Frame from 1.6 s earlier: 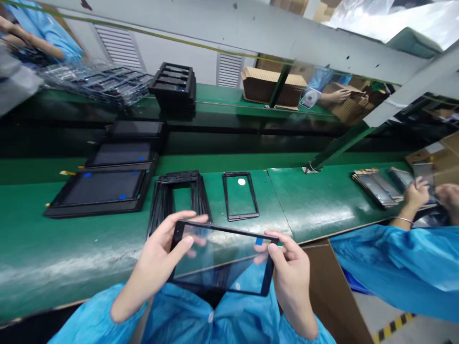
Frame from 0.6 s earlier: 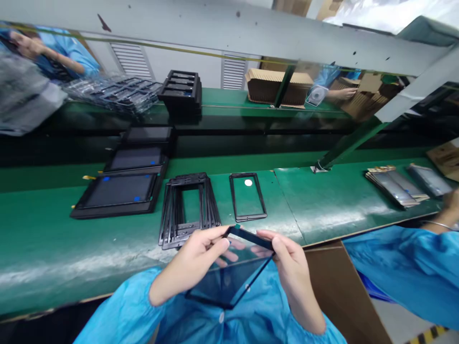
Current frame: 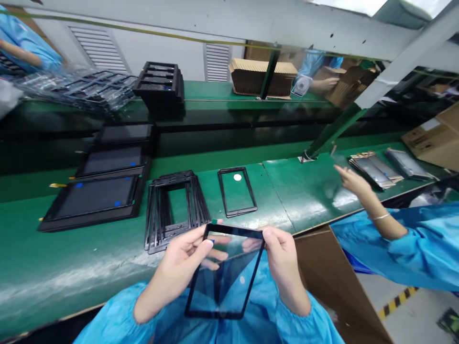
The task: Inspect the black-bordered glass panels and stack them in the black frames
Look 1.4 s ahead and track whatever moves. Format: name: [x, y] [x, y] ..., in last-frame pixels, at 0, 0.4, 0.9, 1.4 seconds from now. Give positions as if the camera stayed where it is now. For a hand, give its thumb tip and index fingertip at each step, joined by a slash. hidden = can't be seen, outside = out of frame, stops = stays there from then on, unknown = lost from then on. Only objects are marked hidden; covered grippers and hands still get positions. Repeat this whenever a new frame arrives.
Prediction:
black-bordered glass panel: [225, 271] [230, 272] [228, 251] [222, 266]
left hand: [216, 237]/[222, 228] [223, 260]/[229, 223] [201, 232]/[201, 220] [224, 239]/[234, 236]
right hand: [262, 225]/[247, 241] [237, 238]/[232, 250] [270, 229]/[264, 221] [256, 240]/[253, 235]

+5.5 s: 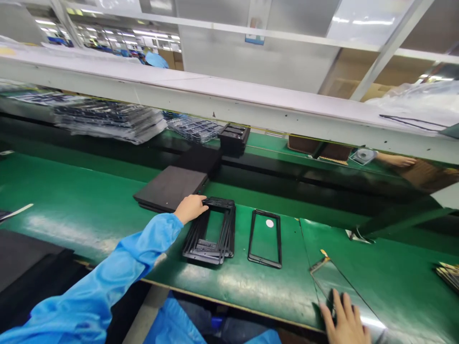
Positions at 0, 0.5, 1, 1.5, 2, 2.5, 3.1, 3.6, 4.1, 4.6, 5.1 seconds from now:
black-bordered glass panel: [346, 299] [323, 304] [267, 309] [268, 307] [260, 293] [261, 292] [262, 292] [259, 305] [259, 308] [249, 291] [253, 293]
black plastic frame: [209, 227] [214, 221] [247, 268] [248, 271] [256, 286] [258, 289] [261, 291] [259, 305] [259, 308] [249, 291] [253, 293]
left hand: [209, 202]/[207, 199] [212, 196]/[212, 189] [240, 245]/[246, 232] [240, 253]/[247, 241] [243, 254]/[246, 239] [244, 252]/[246, 237] [246, 253]/[247, 238] [247, 269]/[250, 253] [243, 267]/[247, 256] [239, 261]/[240, 247] [238, 259]/[232, 246]
right hand: [320, 303]/[325, 289] [344, 338]/[342, 325] [282, 293]/[288, 275] [281, 294]/[289, 274] [273, 293]/[285, 275] [274, 292]/[287, 274] [275, 293]/[288, 276] [294, 276]/[290, 265] [293, 275]/[286, 272] [295, 285]/[282, 292] [309, 288]/[294, 295]

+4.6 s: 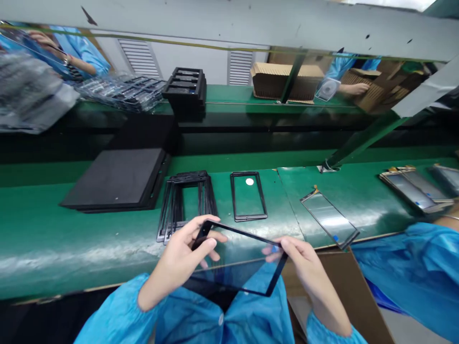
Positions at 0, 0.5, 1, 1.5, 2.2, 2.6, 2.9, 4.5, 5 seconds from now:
black-bordered glass panel: [235, 259] [240, 259] [238, 267] [242, 270] [244, 278] [249, 262] [248, 257] [105, 184] [105, 184]
black plastic frame: [235, 259] [240, 259] [238, 267] [242, 270] [247, 278] [249, 262] [249, 257] hidden hidden
black-bordered glass panel: [329, 219] [329, 219] [329, 219] [329, 219] [329, 219] [329, 219] [329, 219] [329, 219] [321, 232]
left hand: [218, 236]/[218, 220] [216, 234]/[209, 222] [238, 243]/[245, 237] [244, 244]/[257, 236] [233, 242]/[237, 222] [229, 235]/[231, 221] [221, 228]/[218, 208] [91, 180]/[82, 173] [177, 184]/[174, 182]
right hand: [280, 235]/[268, 244] [292, 233]/[279, 242] [274, 246]/[270, 240] [268, 243]/[256, 229] [275, 235]/[264, 251] [301, 229]/[284, 225] [291, 242]/[286, 236] [315, 223]/[317, 217] unknown

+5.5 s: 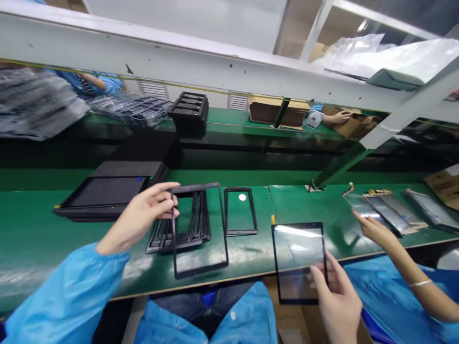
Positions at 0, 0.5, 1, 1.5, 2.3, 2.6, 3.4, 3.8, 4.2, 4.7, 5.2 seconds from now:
black-bordered glass panel: [300, 263] [248, 283] [242, 271] [240, 269] [236, 269] [239, 282] [233, 271] [235, 266] [233, 266] [224, 277] [232, 279]
black plastic frame: [200, 230] [230, 252] [238, 267] [240, 269] [239, 272] [239, 287] [231, 276] [230, 273] [229, 274] [224, 285] [229, 287]
left hand: [178, 202]/[178, 188] [215, 239]/[218, 221] [219, 241]/[222, 222] [218, 241]/[219, 222] [221, 245]/[221, 227] [222, 258]/[224, 239] [218, 251]/[221, 234] [211, 246]/[206, 232] [212, 246]/[215, 222] [232, 260]/[245, 253] [227, 249]/[235, 245]
right hand: [313, 266]/[324, 252] [261, 266]/[267, 246] [257, 264]/[265, 244] [256, 266]/[265, 246] [261, 261]/[271, 238] [269, 243]/[263, 238] [266, 250]/[256, 258] [275, 247]/[270, 265] [271, 255]/[266, 249] [260, 259]/[255, 253] [272, 247]/[257, 251]

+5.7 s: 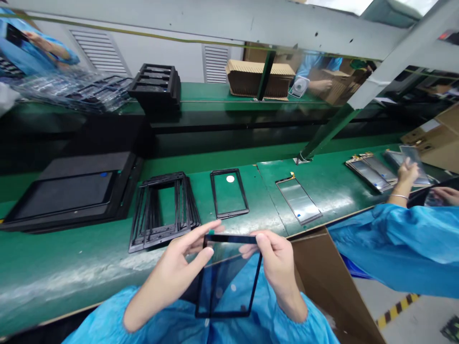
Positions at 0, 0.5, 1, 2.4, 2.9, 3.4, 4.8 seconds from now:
black-bordered glass panel: [229, 274] [228, 252] [225, 266] [85, 153] stops
black plastic frame: [229, 274] [228, 253] [224, 266] hidden hidden hidden hidden
black-bordered glass panel: [298, 200] [298, 200] [298, 200] [298, 200] [287, 220] [272, 254] [217, 269]
black plastic frame: hidden hidden hidden [162, 214] [158, 213] [217, 232] [232, 255]
left hand: [215, 243]/[220, 223] [203, 232]/[207, 221] [223, 242]/[231, 234] [86, 152]/[82, 147] [149, 176]/[149, 174] [193, 213]/[196, 194] [197, 231]/[201, 207]
right hand: [256, 231]/[244, 239] [279, 224]/[267, 217] [259, 238]/[255, 234] [290, 210]/[289, 204] [278, 244]/[282, 228] [285, 247]/[294, 223] [247, 255]/[257, 229]

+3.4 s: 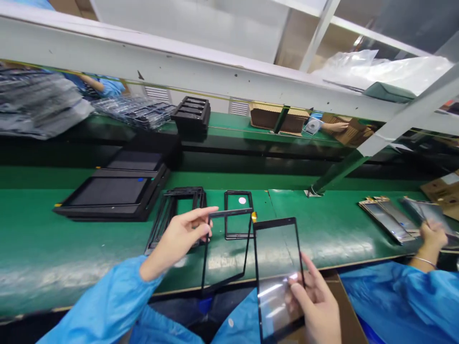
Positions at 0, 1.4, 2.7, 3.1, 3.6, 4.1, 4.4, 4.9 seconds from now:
black-bordered glass panel: [281, 279] [235, 276] [238, 282] [236, 288] [229, 272] [234, 256] [237, 258] [226, 269]
black plastic frame: [227, 249] [239, 276] [233, 295] [232, 299] [238, 280] [233, 270] [234, 272] [230, 285]
left hand: [214, 226]/[218, 209] [217, 242]/[220, 221] unknown
right hand: [293, 277]/[303, 255] [255, 278]/[265, 254] [263, 243]/[258, 249] [259, 250]/[257, 242] [263, 255]/[254, 247] [277, 243]/[267, 258] [274, 253]/[272, 247] [270, 260]/[267, 258]

